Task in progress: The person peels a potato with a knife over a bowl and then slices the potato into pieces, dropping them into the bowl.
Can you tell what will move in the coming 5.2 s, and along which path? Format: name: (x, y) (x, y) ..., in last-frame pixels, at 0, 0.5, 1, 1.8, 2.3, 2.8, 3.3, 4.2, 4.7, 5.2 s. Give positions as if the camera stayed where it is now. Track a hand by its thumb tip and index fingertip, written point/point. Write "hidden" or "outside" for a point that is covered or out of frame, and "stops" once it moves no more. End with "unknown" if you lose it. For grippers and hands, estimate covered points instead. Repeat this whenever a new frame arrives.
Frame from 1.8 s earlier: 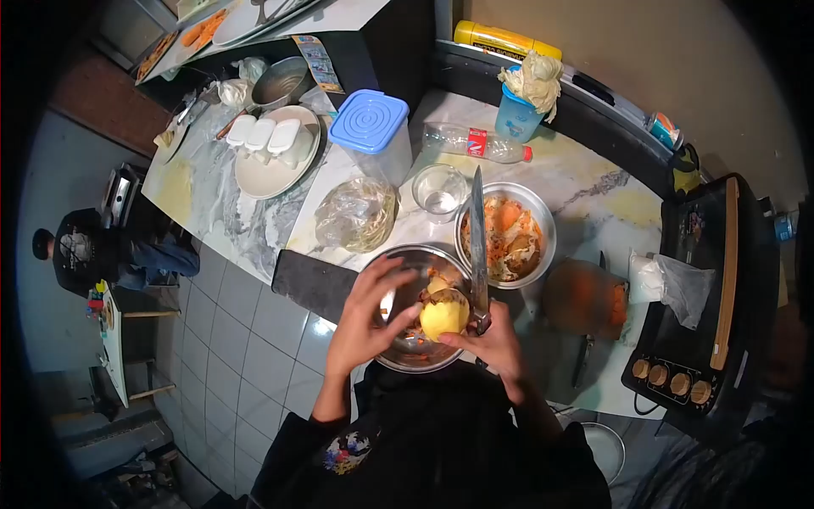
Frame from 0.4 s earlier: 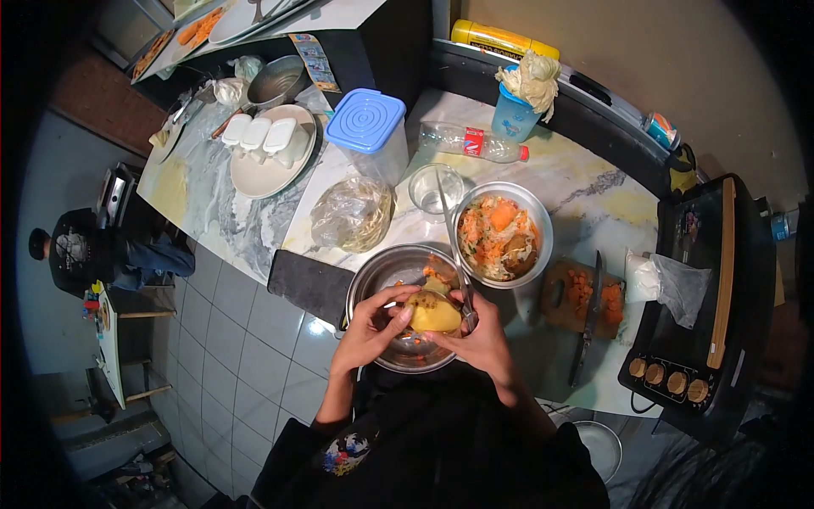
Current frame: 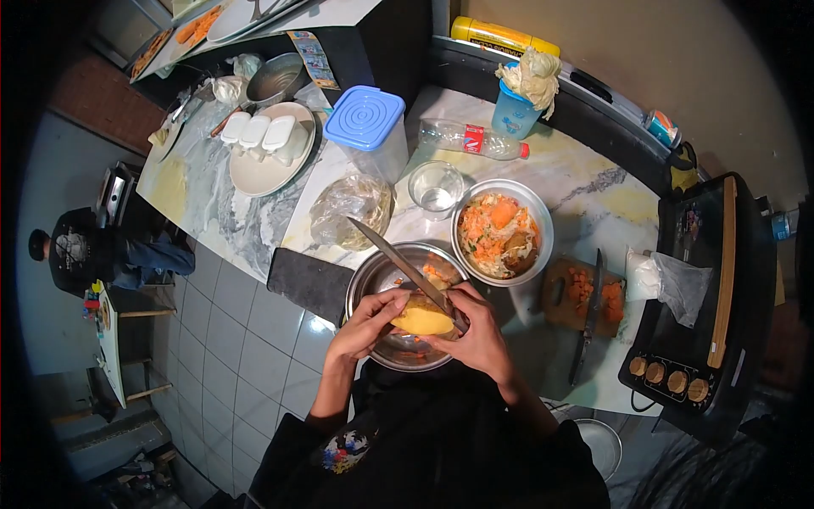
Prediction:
partly peeled yellow potato: (424, 317) (417, 316) (412, 312) (415, 309) (405, 303) (408, 304) (410, 307) (414, 314) (407, 314) (410, 320)
large steel kitchen knife: (410, 272) (409, 261) (435, 257) (436, 266) (384, 340) (382, 334) (379, 334) (378, 324) stops
left hand: (401, 301)/(417, 297) (400, 306)/(417, 290) (387, 313)/(414, 284) (398, 292)/(414, 290) (383, 284)/(413, 282) (384, 294)/(415, 297) (389, 295)/(413, 297) (401, 306)/(409, 294) (392, 306)/(398, 289) (396, 317)/(399, 303)
right hand: (426, 336)/(439, 298) (429, 337)/(440, 293) (441, 322)/(446, 303) (442, 328)/(450, 321) (437, 358)/(442, 342) (438, 347)/(447, 333) (435, 339)/(448, 330) (440, 327)/(451, 322) (436, 324)/(441, 301) (442, 321)/(452, 314)

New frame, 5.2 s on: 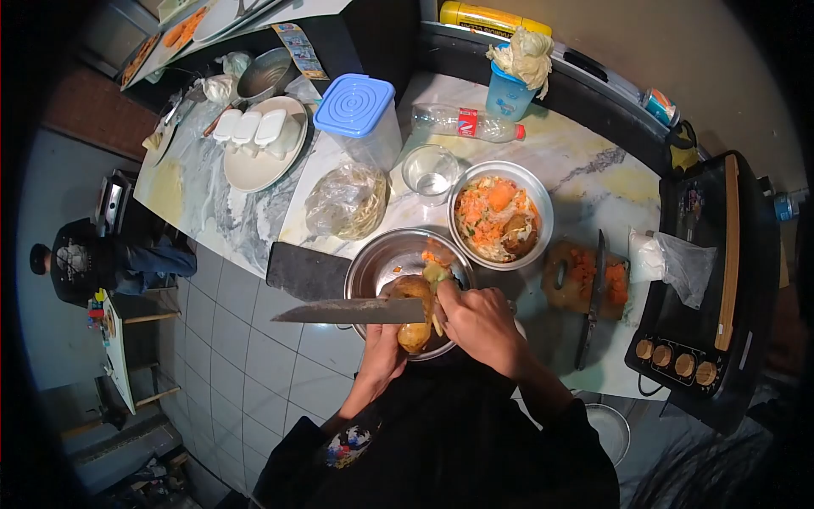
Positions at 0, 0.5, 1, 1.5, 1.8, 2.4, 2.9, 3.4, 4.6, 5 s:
partly peeled yellow potato: (410, 308) (411, 331) (407, 319) (405, 316) (403, 322) (407, 322) (398, 310) (399, 313) (401, 322) (404, 333)
large steel kitchen knife: (371, 310) (382, 299) (376, 325) (371, 326) (376, 322) (381, 312) (375, 334) (367, 344) (371, 342) (385, 303)
left hand: (394, 306)/(398, 291) (405, 324)/(408, 293) (407, 316)/(400, 283) (427, 332)/(404, 281) (432, 340)/(406, 288) (430, 351)/(409, 296) (409, 342)/(389, 283) (428, 344)/(394, 289) (421, 354)/(400, 297) (424, 362)/(403, 300)
right hand: (442, 308)/(451, 299) (446, 308)/(444, 285) (449, 323)/(448, 306) (446, 318)/(438, 288) (447, 323)/(444, 298) (448, 327)/(450, 300) (445, 337)/(446, 312) (441, 342)/(441, 315) (441, 332)/(443, 306) (450, 321)/(453, 289)

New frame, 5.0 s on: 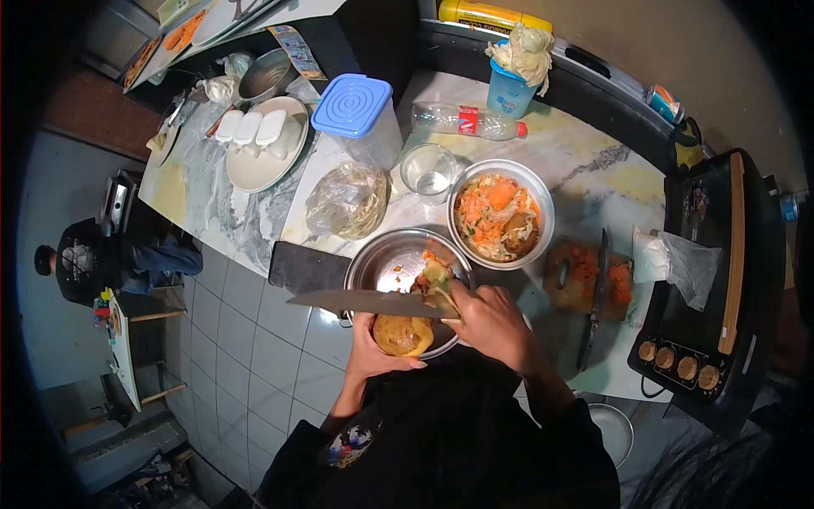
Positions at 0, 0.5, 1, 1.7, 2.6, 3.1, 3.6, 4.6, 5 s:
partly peeled yellow potato: (402, 333) (391, 316) (374, 298) (379, 293) (399, 310) (399, 309) (394, 300) (390, 283) (398, 302)
large steel kitchen knife: (383, 303) (375, 324) (394, 259) (429, 267) (415, 276) (415, 262) (412, 262) (430, 225) (423, 228)
left hand: (421, 363)/(401, 300) (393, 348)/(389, 288) (332, 284)/(379, 276) (339, 275)/(380, 277) (373, 286)/(407, 283) (374, 282)/(405, 285) (368, 276)/(399, 280) (357, 277)/(386, 268) (369, 293)/(385, 280)
right hand: (447, 321)/(451, 289) (435, 339)/(437, 311) (439, 307)/(449, 284) (461, 301)/(465, 285) (458, 312)/(450, 290) (470, 309)/(458, 286) (473, 299)/(472, 282) (438, 297)/(450, 282) (442, 288)/(457, 274)

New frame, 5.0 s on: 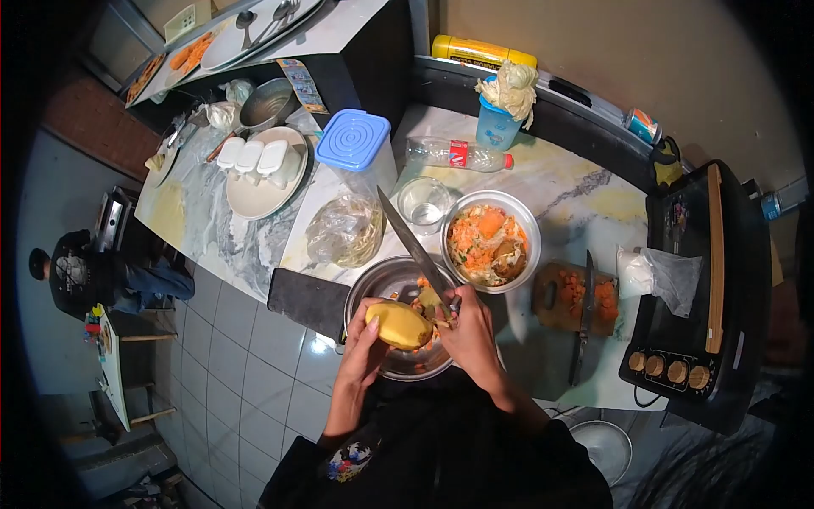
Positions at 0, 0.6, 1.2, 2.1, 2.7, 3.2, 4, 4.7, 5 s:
partly peeled yellow potato: (398, 324) (404, 321) (388, 314) (418, 321) (438, 321) (422, 327) (397, 307) (400, 310) (402, 315)
large steel kitchen knife: (420, 256) (412, 262) (412, 265) (443, 268) (470, 262) (445, 260) (424, 263) (402, 336) (372, 342)
left hand: (371, 315)/(385, 304) (384, 312)/(394, 302) (369, 307)/(374, 289) (396, 320)/(400, 305) (406, 314)/(396, 283) (420, 328)/(418, 288) (372, 293)/(391, 277) (372, 291)/(410, 297) (375, 298)/(411, 297)
right hand: (438, 312)/(452, 298) (439, 321)/(453, 301) (421, 319)/(429, 312) (433, 302)/(432, 306) (455, 297)/(450, 296) (424, 306)/(429, 291) (456, 327)/(458, 315) (424, 354)/(435, 337) (412, 362)/(432, 348)

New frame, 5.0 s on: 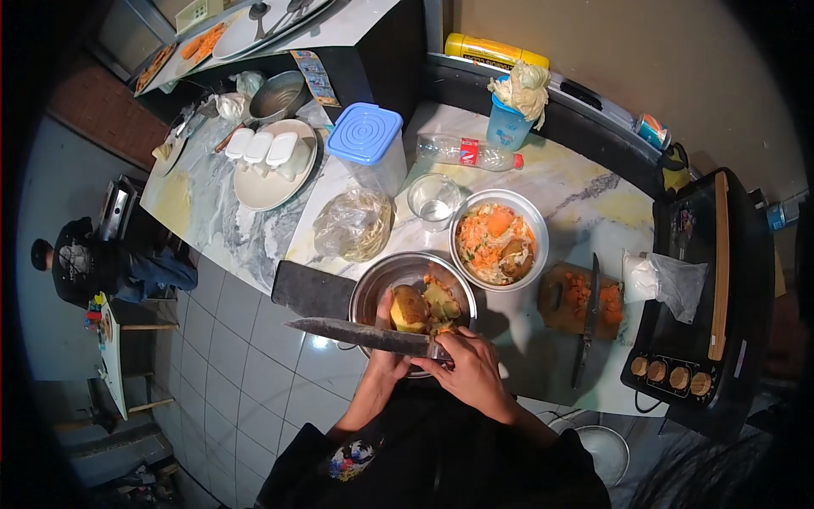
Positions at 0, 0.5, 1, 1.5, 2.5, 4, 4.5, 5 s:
large steel kitchen knife: (378, 337) (377, 334) (379, 322) (377, 321) (373, 333) stops
left hand: (382, 293)/(417, 293) (386, 288)/(426, 297) (382, 285)/(419, 293) (384, 288)/(418, 300) (382, 301)/(420, 296) (382, 304)/(417, 295) (375, 298)/(400, 281) (379, 298)/(400, 282)

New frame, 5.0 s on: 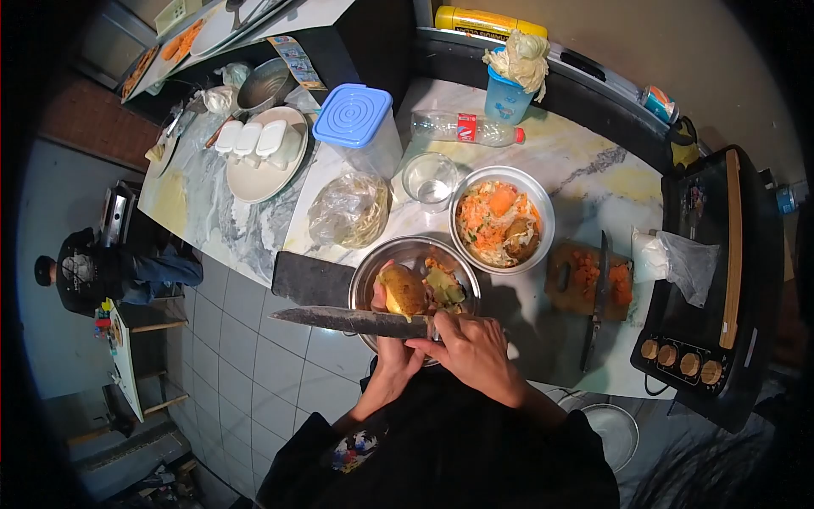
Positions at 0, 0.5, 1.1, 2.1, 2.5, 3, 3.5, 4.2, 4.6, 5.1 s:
partly peeled yellow potato: (403, 294) (403, 295) (402, 296) (400, 292) (396, 294) (396, 296) (390, 297) (394, 302) (391, 302) (386, 306)
large steel kitchen knife: (371, 323) (365, 327) (364, 326) (360, 324) (359, 326) (357, 326) (359, 325) (355, 320) (347, 317) (353, 313)
left hand: (376, 288)/(398, 269) (376, 292)/(398, 270) (374, 291)/(396, 267) (373, 292)/(390, 266) (374, 296)/(392, 275) (374, 298)/(385, 271) (370, 298)/(380, 268) (377, 307)/(381, 269) (381, 309)/(380, 268) (359, 312)/(377, 272)
right hand: (414, 344)/(439, 321) (408, 347)/(437, 325) (408, 345)/(441, 327) (410, 344)/(441, 324) (407, 346)/(439, 327) (407, 343)/(438, 321) (404, 342)/(438, 319) (406, 339)/(435, 316) (402, 337)/(432, 312) (409, 331)/(433, 304)

